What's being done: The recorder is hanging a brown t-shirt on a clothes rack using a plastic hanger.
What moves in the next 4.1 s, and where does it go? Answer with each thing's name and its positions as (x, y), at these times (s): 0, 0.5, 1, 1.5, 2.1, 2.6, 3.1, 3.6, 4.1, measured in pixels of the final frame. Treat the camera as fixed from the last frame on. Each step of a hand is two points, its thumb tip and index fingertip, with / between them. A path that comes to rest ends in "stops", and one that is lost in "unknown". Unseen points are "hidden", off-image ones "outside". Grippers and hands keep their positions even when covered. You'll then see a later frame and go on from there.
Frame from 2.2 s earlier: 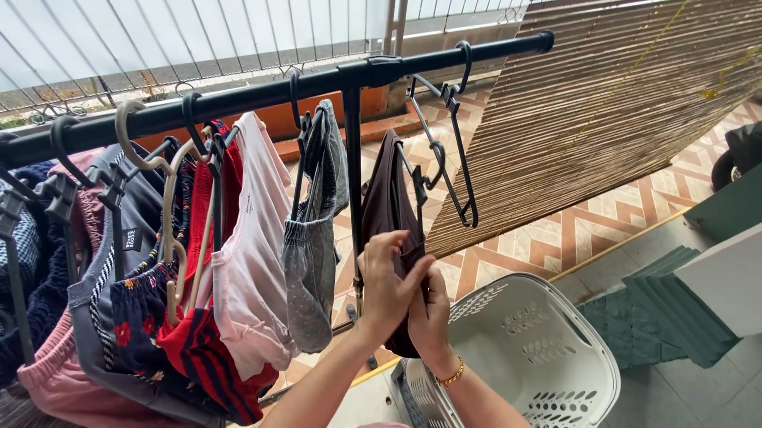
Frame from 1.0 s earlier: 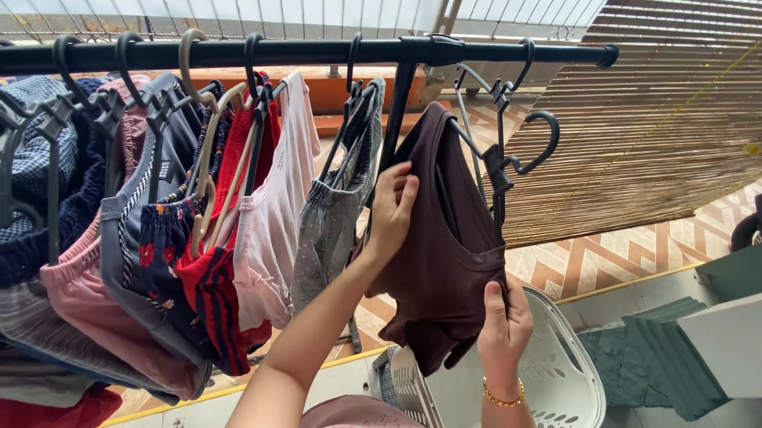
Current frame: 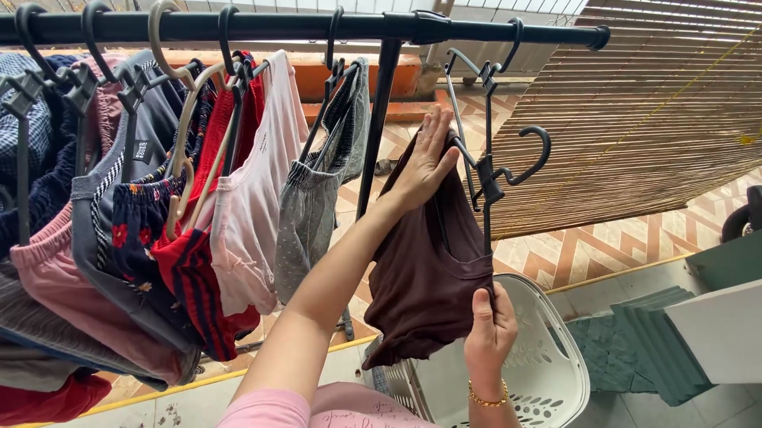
brown t-shirt on black plastic hanger: (431, 264) (421, 222) (425, 251) (451, 286) (439, 292) (429, 298) (417, 293) (416, 284) (416, 283)
left hand: (457, 154)/(452, 115) (442, 325)/(427, 278) (378, 356)/(369, 343) (405, 142)/(418, 126) (441, 159)/(436, 160) (447, 132)/(430, 149) (446, 127)/(424, 153) (448, 126)/(428, 155) (429, 133)/(426, 106)
right hand: (484, 291)/(474, 297) (476, 259)/(468, 269) (503, 274)/(496, 278) (565, 329)/(545, 328) (535, 332)/(526, 321) (485, 331)/(485, 314) (459, 330)/(462, 322) (458, 329)/(453, 329) (473, 333)/(464, 332)

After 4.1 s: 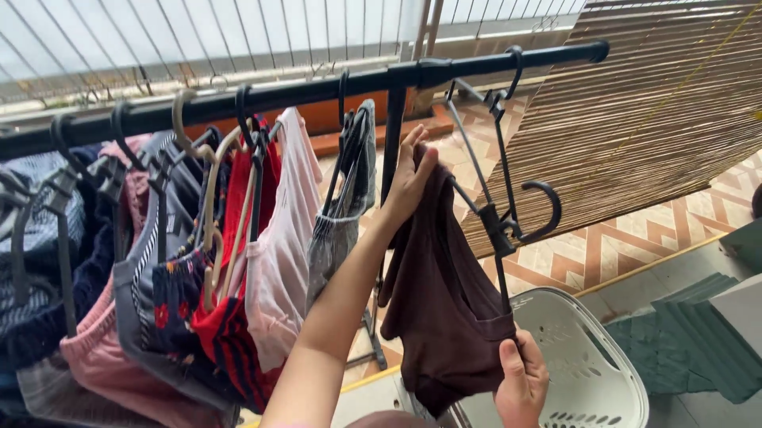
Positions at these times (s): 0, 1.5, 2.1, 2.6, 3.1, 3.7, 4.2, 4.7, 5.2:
brown t-shirt on black plastic hanger: (443, 303) (462, 296) (456, 291) (459, 308) (443, 317) (459, 330) (482, 337) (464, 323) (460, 334)
empty black plastic hanger: (491, 145) (491, 145) (491, 145) (491, 145) (491, 145) (491, 145) (479, 126) (416, 125) (394, 140)
gray dotted shorts on hanger: (339, 208) (327, 227) (303, 232) (292, 229) (288, 210) stops
left hand: (430, 153)/(423, 128) (334, 115)/(341, 38) (297, 126)/(292, 57) (293, 131)/(270, 53) (346, 177)/(339, 163) (455, 122)/(441, 141) (506, 148)/(505, 146) (441, 149)/(444, 144) (420, 161)/(423, 155)
right hand: (510, 346)/(500, 345) (576, 292)/(572, 293) (571, 285)/(566, 290) (582, 305)/(579, 300) (570, 294)/(555, 290) (583, 325)/(565, 312) (599, 339)/(582, 327) (578, 320)/(565, 309) (581, 340)/(562, 333)

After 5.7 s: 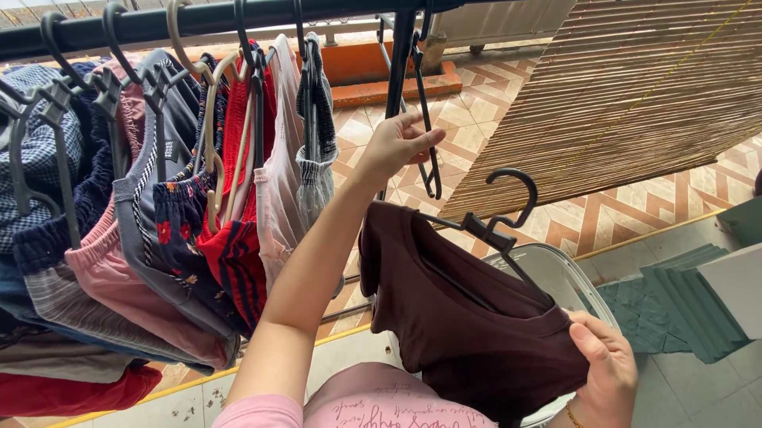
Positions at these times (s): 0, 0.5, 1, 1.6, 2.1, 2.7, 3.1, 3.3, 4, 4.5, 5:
brown t-shirt on black plastic hanger: (464, 319) (446, 271) (437, 244) (437, 275) (503, 329) (515, 322) (526, 317) (526, 317) (523, 315) (485, 305) (492, 305)
empty black plastic hanger: (420, 101) (414, 85) (414, 85) (414, 85) (417, 107) (427, 98) (428, 92) (436, 117) (398, 218) (400, 108) (394, 95)
left hand: (440, 133)/(425, 115) (393, 120)/(391, 121) (400, 127)/(390, 130) (412, 99)/(393, 122) (447, 130)/(446, 132) (451, 124)/(453, 127) (447, 117)/(446, 125) (452, 160)/(452, 163) (415, 276)/(409, 280) (422, 158)/(418, 165) (411, 126)/(409, 134)
right hand: (585, 330)/(566, 313) (574, 281)/(553, 265) (578, 244)/(556, 237) (563, 309)/(533, 286) (708, 391)/(686, 372) (733, 388)/(694, 356) (722, 373)/(688, 352) (729, 380)/(693, 363) (712, 374)/(686, 364) (666, 356)/(639, 338) (658, 347)/(626, 328)

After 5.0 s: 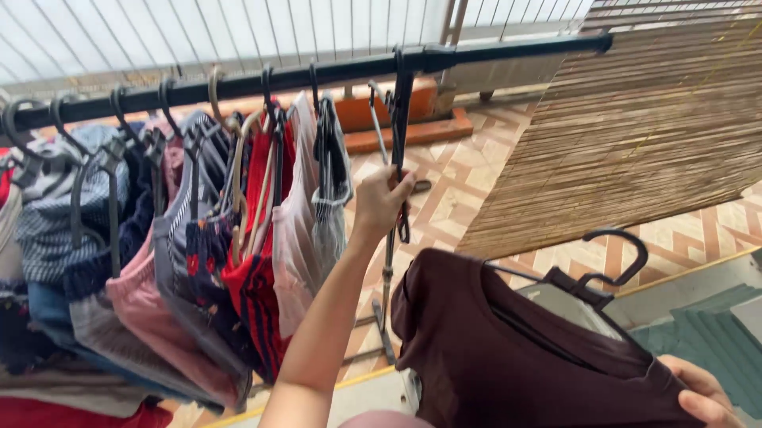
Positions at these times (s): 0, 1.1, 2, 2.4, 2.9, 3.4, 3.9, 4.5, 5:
brown t-shirt on black plastic hanger: (506, 345) (461, 307) (463, 298) (488, 270) (493, 279) (429, 289) (426, 288) (437, 295) (427, 271)
empty black plastic hanger: (394, 149) (398, 117) stops
left hand: (414, 171)/(414, 178) (417, 196)/(419, 183) (428, 171)/(424, 163) (422, 176)/(416, 144) (405, 209)/(384, 181) (385, 141)/(377, 117) (404, 149)/(391, 125) (424, 164)/(430, 146) (373, 128)/(370, 103)
right hand: (687, 394)/(651, 372) (605, 320)/(597, 311) (583, 290)/(591, 287) (674, 287)/(676, 286) (675, 304)/(684, 309) (503, 388)/(494, 324) (479, 354)/(475, 309) (481, 326)/(471, 287) (523, 318)/(511, 280)

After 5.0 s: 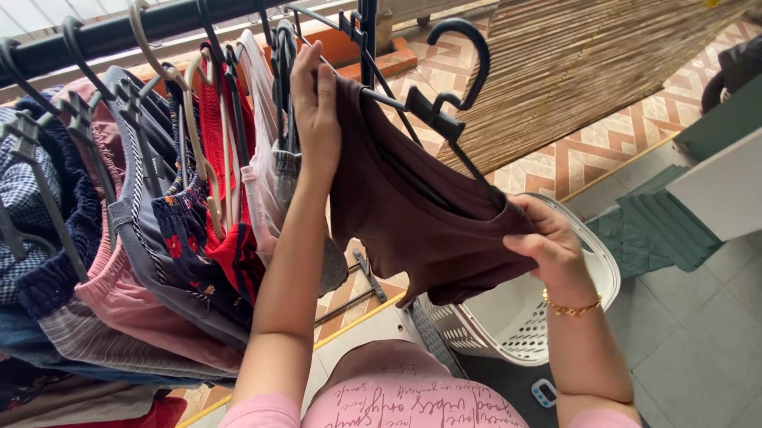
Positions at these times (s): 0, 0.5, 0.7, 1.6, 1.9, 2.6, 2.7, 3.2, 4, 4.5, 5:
brown t-shirt on black plastic hanger: (417, 214) (423, 221) (421, 212) (371, 156) (391, 213) (425, 232) (447, 238) (447, 225) (352, 122) (363, 128) (357, 124)
left hand: (328, 71)/(317, 42) (340, 59)/(339, 72) (339, 51)/(335, 34) (410, 141)/(392, 101) (358, 66)/(362, 64) (417, 88)/(407, 95) (418, 93)/(406, 105) (356, 39)/(346, 36) (361, 75)/(337, 57) (371, 80)/(350, 61) (363, 83)/(348, 67)
right hand: (517, 237)/(499, 204) (530, 216)/(529, 204) (508, 202)/(509, 188) (424, 155)/(426, 145) (424, 191)/(426, 180) (518, 240)/(518, 226) (558, 253)/(561, 235) (540, 216)/(543, 201) (388, 101)/(390, 93) (391, 99)/(395, 88) (389, 122)/(397, 90)

